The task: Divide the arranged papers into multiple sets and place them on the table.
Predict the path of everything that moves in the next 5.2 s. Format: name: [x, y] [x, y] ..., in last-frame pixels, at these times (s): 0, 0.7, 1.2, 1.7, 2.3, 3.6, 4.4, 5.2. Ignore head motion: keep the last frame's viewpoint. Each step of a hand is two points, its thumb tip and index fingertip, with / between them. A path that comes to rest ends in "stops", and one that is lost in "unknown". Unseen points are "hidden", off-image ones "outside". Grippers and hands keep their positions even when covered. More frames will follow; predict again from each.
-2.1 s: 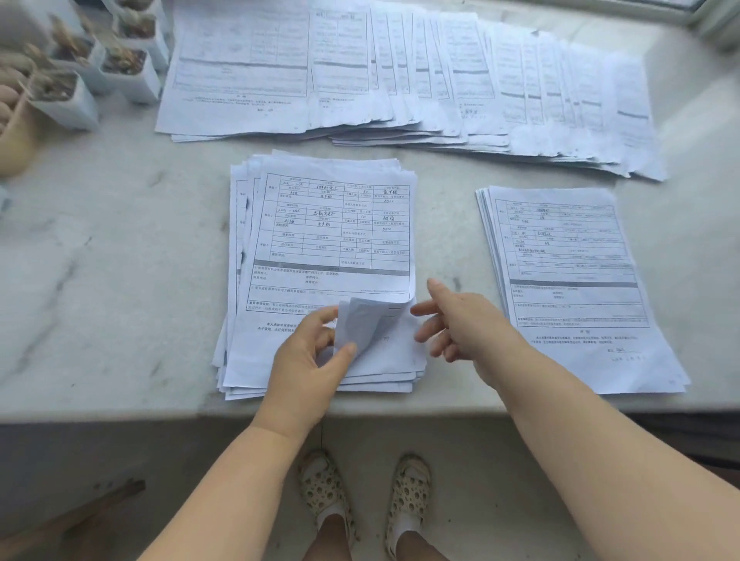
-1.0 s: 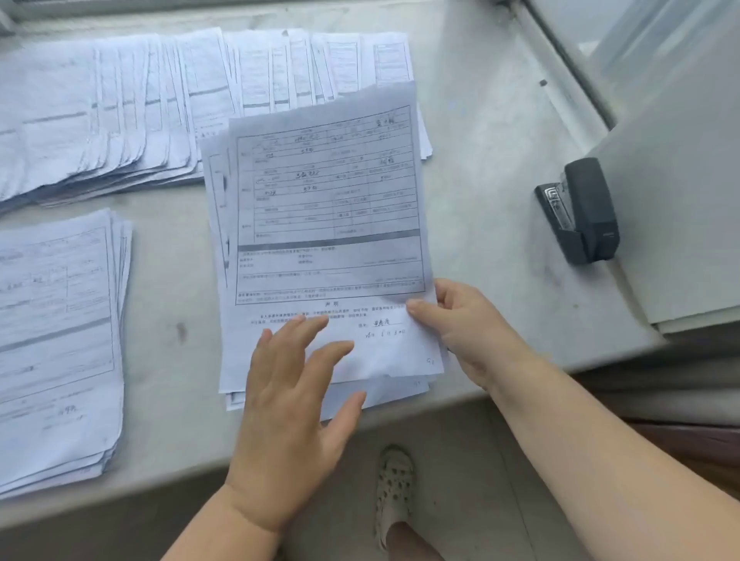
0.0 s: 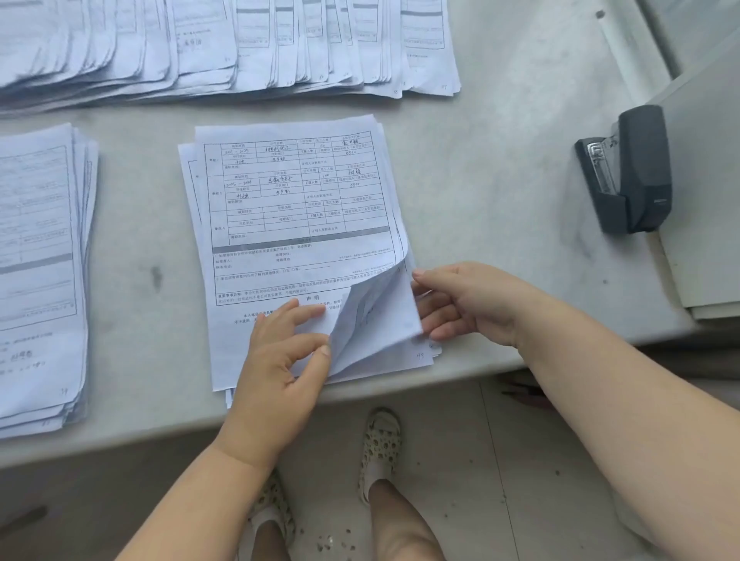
printed form set with dense handwriting: [37, 275] [37, 275] [37, 275] [37, 275] [17, 275] [11, 269] [3, 271] outside
left hand: [327, 348]/[343, 364] [319, 317]/[314, 364] [286, 350]/[310, 335] outside/[24, 378] outside outside outside outside
right hand: [408, 275]/[400, 302] [421, 256]/[435, 285] [349, 246]/[346, 273] [89, 365]/[98, 363] [69, 366]/[62, 364] [46, 376]/[27, 320] outside/[64, 305] [33, 342]/[32, 377]

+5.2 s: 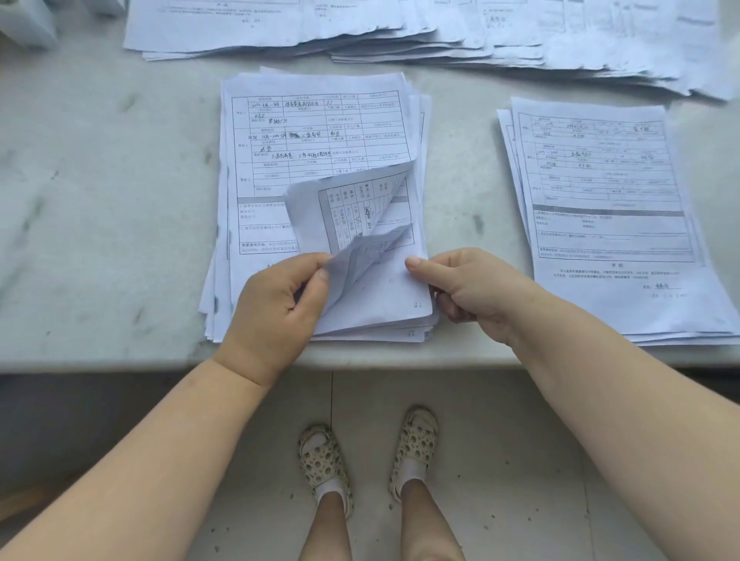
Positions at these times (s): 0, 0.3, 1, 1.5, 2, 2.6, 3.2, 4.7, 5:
printed form set with dense handwriting: [318, 197] [317, 192] [357, 146] outside outside outside outside outside outside
left hand: [322, 268]/[333, 281] [314, 261]/[319, 236] [339, 215]/[332, 171] [526, 21]/outside [530, 49]/[504, 31] [494, 31]/outside [452, 48]/[444, 27] [379, 49]/[381, 1] outside
right hand: [404, 261]/[424, 289] [406, 193]/[394, 234] [441, 214]/[423, 202] [685, 57]/[677, 44] outside outside outside outside outside

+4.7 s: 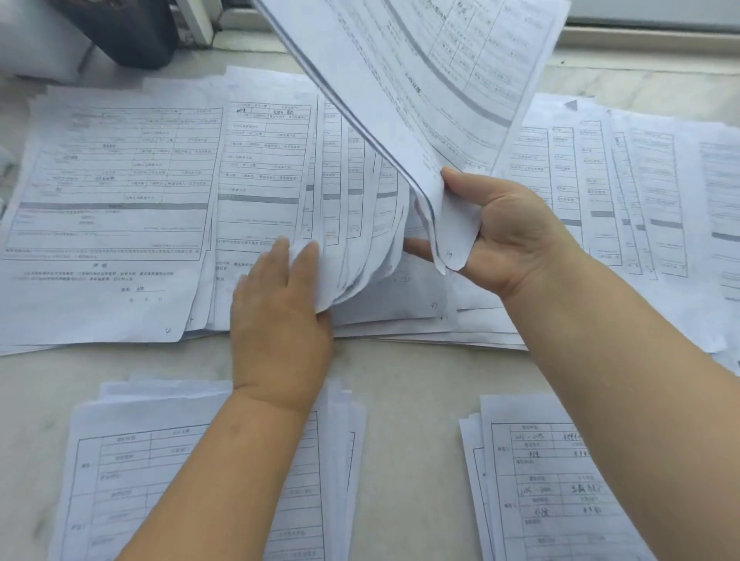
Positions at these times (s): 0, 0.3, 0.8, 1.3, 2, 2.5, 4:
printed form set with dense handwriting: [439, 81] [468, 108] [389, 268] [394, 277] [378, 267] hidden hidden
unfilled printed form set: [173, 480] [173, 480] [173, 480] [173, 480] [173, 480] [173, 480] outside
left hand: [307, 305]/[310, 246] [150, 270]/[158, 272] [289, 289]/[308, 256] [335, 289]/[311, 263] [327, 267]/[308, 265] [335, 301]/[329, 275] outside
right hand: [431, 181]/[413, 169] [507, 204]/[502, 189] [397, 236]/[401, 241] [383, 253]/[424, 260] [389, 253]/[414, 279] [533, 279]/[504, 354] outside

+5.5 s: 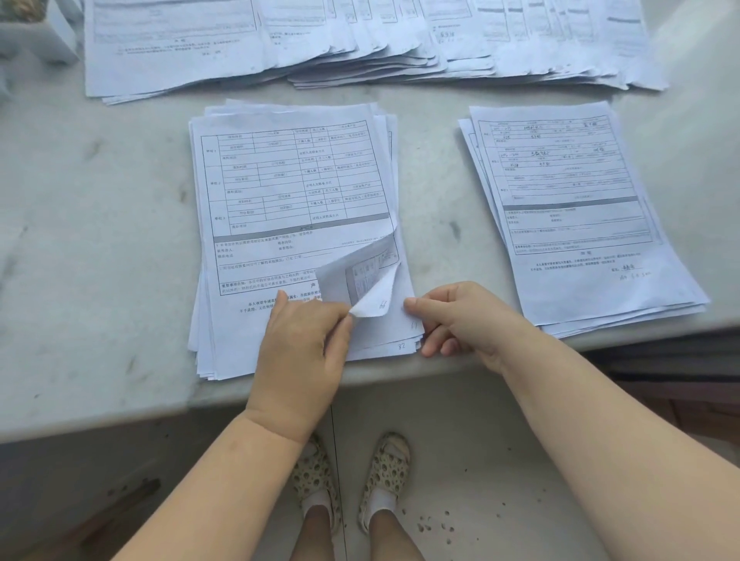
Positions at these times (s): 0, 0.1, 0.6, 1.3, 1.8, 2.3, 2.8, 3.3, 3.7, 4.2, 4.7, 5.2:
unfilled printed form set: [301, 229] [300, 229] [301, 229] [302, 228] [306, 231] [309, 236] [287, 237] outside outside outside outside outside
left hand: [348, 315]/[353, 317] [334, 313]/[332, 299] [373, 332]/[362, 312] [368, 330]/[347, 308] [346, 322]/[336, 305] [343, 312]/[331, 340] [404, 286]/[399, 291] [573, 30]/[565, 22] [558, 73]/[537, 39] [532, 31]/[528, 35] [558, 47]/[537, 51] [538, 24]/[523, 48]
right hand: [402, 304]/[408, 320] [404, 310]/[408, 320] [389, 303]/[408, 319] [395, 303]/[412, 319] [438, 250]/[426, 266] [363, 277]/[361, 276] [421, 255]/[392, 251] [672, 4]/outside outside [588, 12]/[577, 5] [579, 4]/outside [574, 4]/outside

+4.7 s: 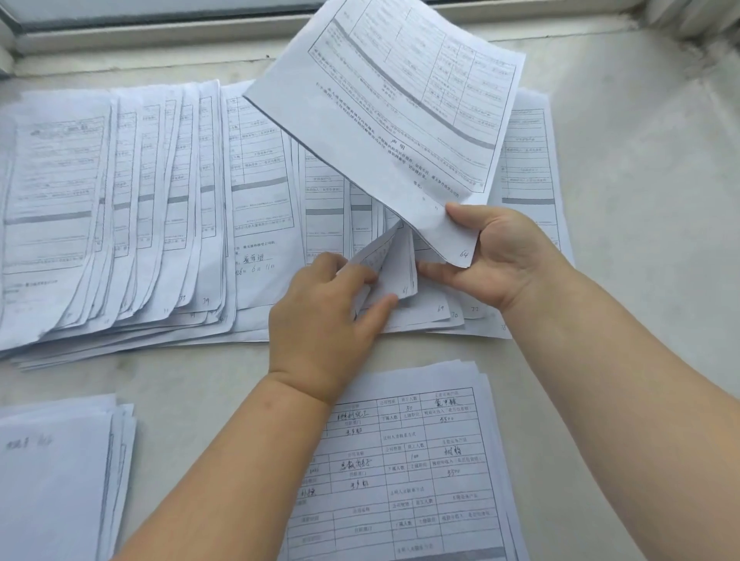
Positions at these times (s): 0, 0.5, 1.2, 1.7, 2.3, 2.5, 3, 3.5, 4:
unfilled printed form set: [399, 110] [400, 101] [388, 92] [358, 162] hidden hidden hidden hidden hidden
paper set with handwritten plain top sheet: [49, 486] [49, 486] [49, 486] [49, 486] [49, 486] [49, 486] [49, 486] outside outside
left hand: [390, 293]/[374, 283] [364, 257]/[339, 296] [346, 300]/[354, 243] [181, 232]/[190, 221] [353, 345]/[373, 301] [219, 468]/[241, 428] outside outside outside
right hand: [437, 213]/[420, 195] [432, 208]/[417, 194] [428, 193]/[413, 178] [434, 231]/[416, 212] [457, 355]/[443, 359] [328, 544]/[316, 560] outside outside outside

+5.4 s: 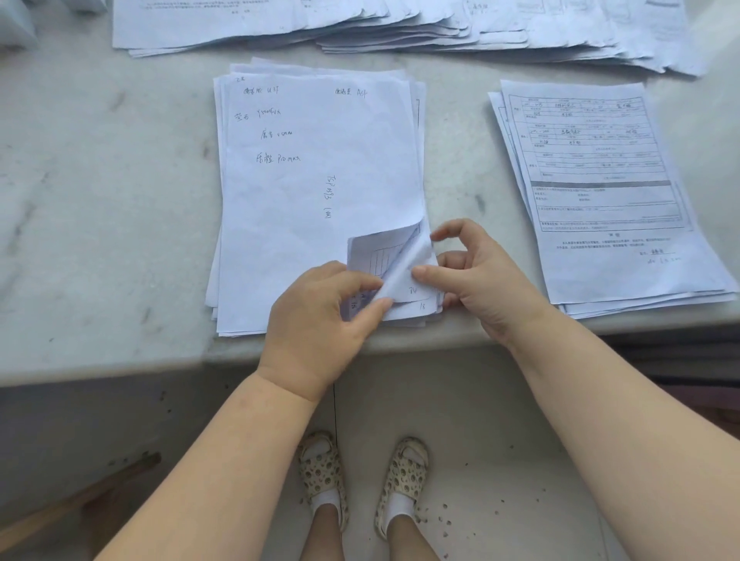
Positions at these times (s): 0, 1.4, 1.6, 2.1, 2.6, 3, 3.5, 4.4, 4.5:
paper set with handwritten plain top sheet: [321, 197] [319, 196] [318, 196] [319, 198] [322, 200] [334, 197] outside outside outside
left hand: [389, 294]/[382, 288] [344, 257]/[338, 288] [389, 294]/[371, 296] [367, 279]/[356, 298] [358, 269]/[353, 236] [370, 253]/[376, 229] [574, 123]/[623, 60] [671, 73]/[661, 54] [661, 68]/[657, 54]
right hand: [411, 272]/[423, 242] [405, 270]/[410, 278] [403, 265]/[417, 280] [402, 235]/[413, 273] [431, 228]/[415, 251] [427, 241]/[406, 231] outside [716, 5]/outside [702, 4]/outside

